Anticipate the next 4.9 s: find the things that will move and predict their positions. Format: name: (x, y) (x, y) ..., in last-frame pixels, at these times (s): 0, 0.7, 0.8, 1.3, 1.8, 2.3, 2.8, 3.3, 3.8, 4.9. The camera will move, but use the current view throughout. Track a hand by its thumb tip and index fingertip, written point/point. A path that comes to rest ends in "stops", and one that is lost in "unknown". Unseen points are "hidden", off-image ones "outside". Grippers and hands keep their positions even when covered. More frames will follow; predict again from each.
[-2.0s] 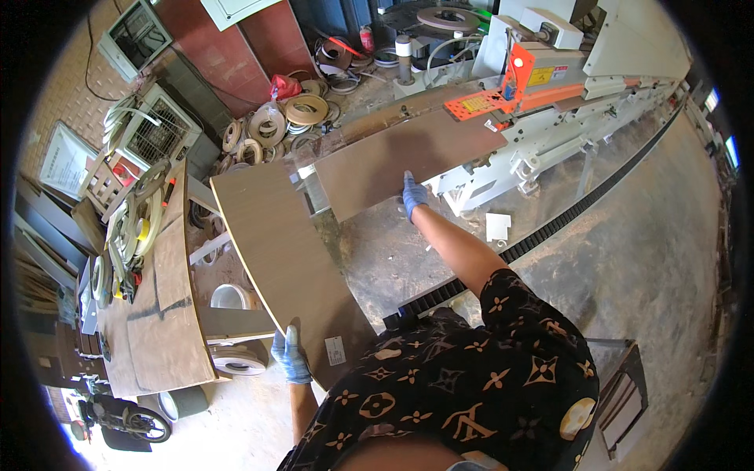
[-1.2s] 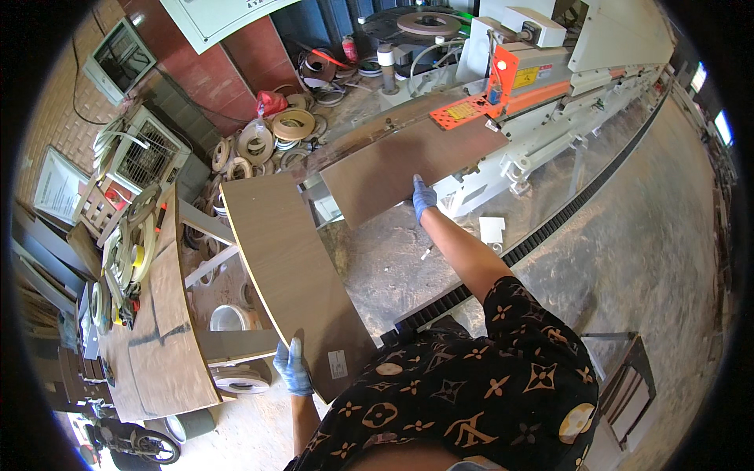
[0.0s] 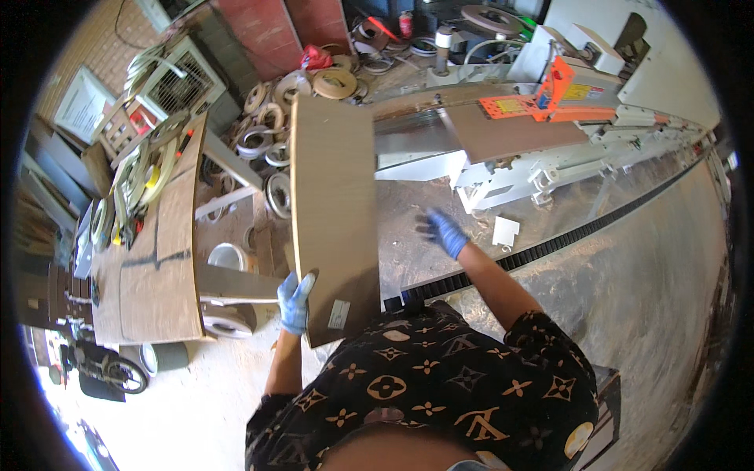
brown wood panel with white label: (336, 212) (415, 186) (422, 176) (445, 142) (459, 139) (468, 144) (501, 134) (559, 158) (559, 158) hidden
brown wood panel with corner label: hidden hidden hidden hidden hidden hidden outside outside outside (622, 410)
left hand: (311, 278)/(313, 274) (362, 254)/(357, 221) (377, 260)/(376, 224) (407, 176)/(422, 154) (418, 170)/(437, 144) (418, 165)/(441, 140) (443, 151)/(465, 125) (542, 220)/(546, 197) (555, 305)/(571, 292) (605, 395)/(598, 381)
right hand: (429, 207)/(422, 209) (419, 202)/(412, 197) (423, 191)/(414, 187) (464, 178)/(455, 176) (508, 343)/(500, 339) (524, 352)/(521, 348) (507, 370)/(501, 366) (524, 470)/(519, 468) outside (580, 431)/(588, 414)

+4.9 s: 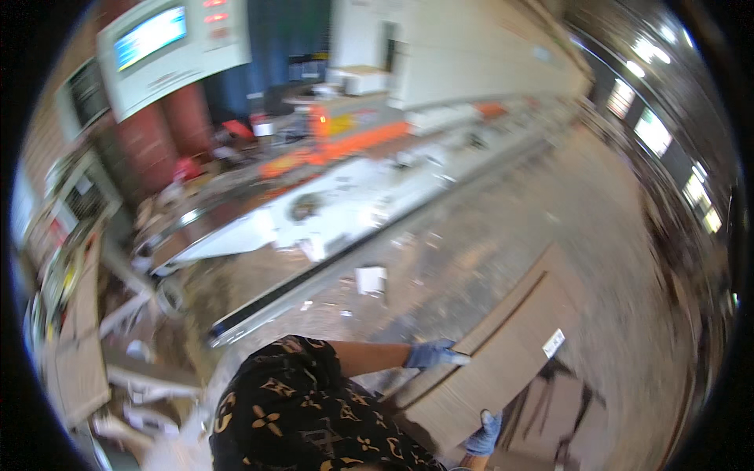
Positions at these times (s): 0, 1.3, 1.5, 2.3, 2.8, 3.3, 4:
brown wood panel with corner label: (501, 367) (236, 221) (230, 213) (273, 193) (284, 178) (284, 178) hidden
brown wood panel with folded label: (485, 332) (110, 282) (114, 284) (128, 253) (138, 239) (194, 240) (212, 204)
left hand: (470, 364)/(467, 356) (139, 352)/(139, 344) (140, 354)/(140, 347) (148, 329)/(149, 322) (162, 302)/(168, 297) (200, 293)/(195, 270) (218, 242)/(225, 222)
right hand: (483, 415)/(491, 394) (247, 224)/(250, 232) (242, 216)/(244, 229) (290, 195)/(314, 202) (247, 251)/(244, 259) (241, 262)/(242, 263) (281, 242)/(267, 240)

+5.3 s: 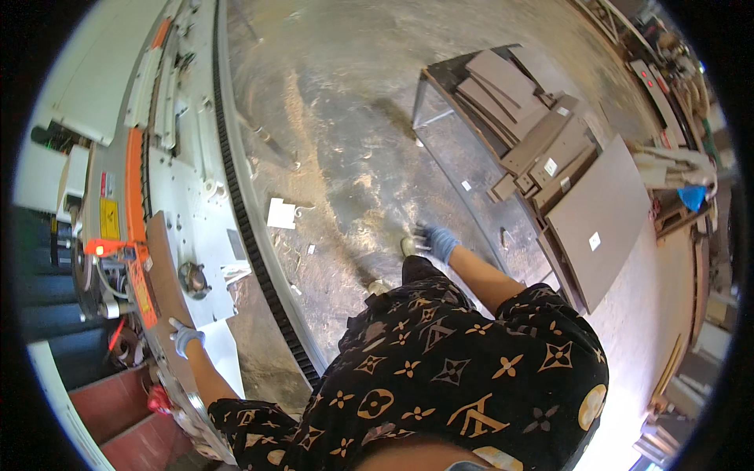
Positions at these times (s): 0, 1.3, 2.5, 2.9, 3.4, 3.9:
brown wood panel with folded label: (165, 288) (207, 143) hidden hidden hidden hidden
notched narrow board with label: (533, 144) (531, 132) (232, 331) (209, 391) (196, 399) (188, 399)
long narrow wood strip: hidden hidden (473, 166) (459, 170) (459, 183) (469, 182)
long narrow wood strip: hidden hidden (479, 172) (466, 176) (465, 188) (475, 187)
left hand: (199, 338)/(168, 321) (477, 164)/(470, 165) (272, 434)/(268, 424) (277, 466)/(272, 457) (252, 444)/(244, 454) (238, 436)/(232, 445)
right hand: (420, 223)/(414, 228) (492, 173)/(470, 180) (473, 155)/(464, 160) (457, 159)/(448, 165) (458, 168)/(445, 175) (463, 173)/(452, 178)

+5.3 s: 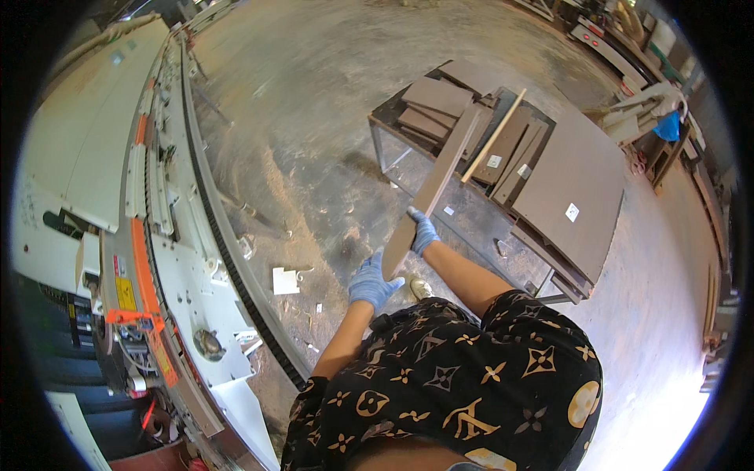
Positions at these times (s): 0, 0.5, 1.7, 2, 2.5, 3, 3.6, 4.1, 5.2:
long narrow wood strip: (434, 186) (369, 185) (226, 456) outside (224, 470) (221, 468) (217, 462) (199, 407) (168, 388)
long narrow wood strip: (441, 192) (442, 195) (378, 224) (395, 220) (407, 224) (408, 226) (407, 227) (391, 231) (282, 372)
left hand: (401, 280)/(378, 254) (342, 329)/(319, 312) outside (257, 470)/outside (243, 463)/(238, 469) (244, 463)/(238, 470) (235, 451)/(229, 458) (210, 389)/(199, 394) (297, 387)/(266, 378)
right hand: (409, 207)/(404, 212) (426, 202)/(428, 202) (364, 219)/(365, 224) (381, 214)/(378, 222) (398, 218)/(393, 227) (399, 217)/(394, 228) (399, 219)/(394, 229) (381, 232)/(377, 235) (289, 339)/(288, 339)

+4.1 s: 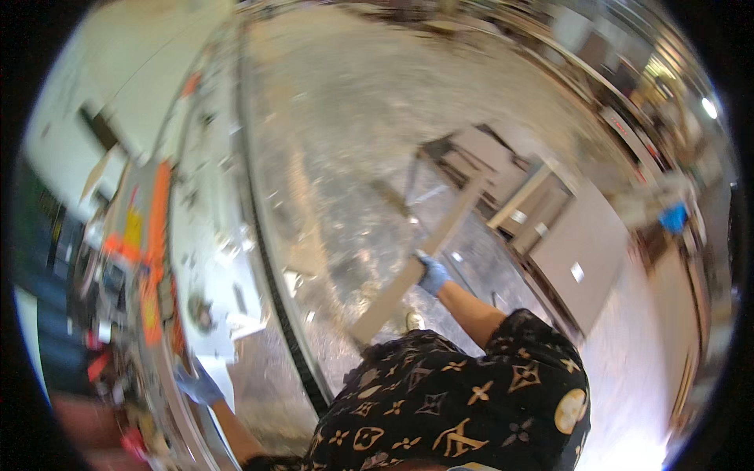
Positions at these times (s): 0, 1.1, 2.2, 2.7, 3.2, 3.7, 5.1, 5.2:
long narrow wood strip: (185, 371) (155, 339) hidden hidden hidden hidden hidden hidden
long narrow wood strip: (426, 253) (294, 358) (195, 428) (204, 448) (207, 451) (210, 459) stops
left hand: (194, 357)/(178, 358) (308, 377)/(276, 360) (199, 424)/(188, 423) (215, 447)/(200, 449) stops
right hand: (418, 252)/(412, 254) (316, 325)/(309, 327) (393, 293)/(390, 296) (401, 295)/(396, 298) (307, 259)/(304, 259) unknown

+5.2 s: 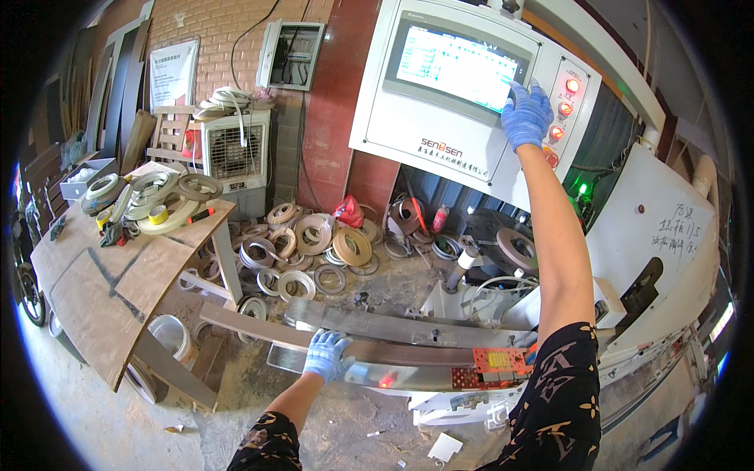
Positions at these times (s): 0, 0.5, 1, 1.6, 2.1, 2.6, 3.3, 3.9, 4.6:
long narrow wood strip: (339, 347) (337, 345) (336, 347) (339, 345) (355, 347) (347, 341) (346, 342) (338, 340) (360, 342)
left hand: (353, 358)/(350, 340) (353, 359)/(350, 340) (353, 360)/(349, 340) (354, 360)/(349, 342) (349, 354)/(346, 335) (349, 348)/(348, 331) (351, 353)/(351, 334) (358, 351)/(359, 335) (385, 356)/(387, 340)
right hand: (511, 102)/(513, 84) (504, 88)/(504, 67) (458, 77)/(458, 52) (418, 381)/(421, 365) outside outside stops

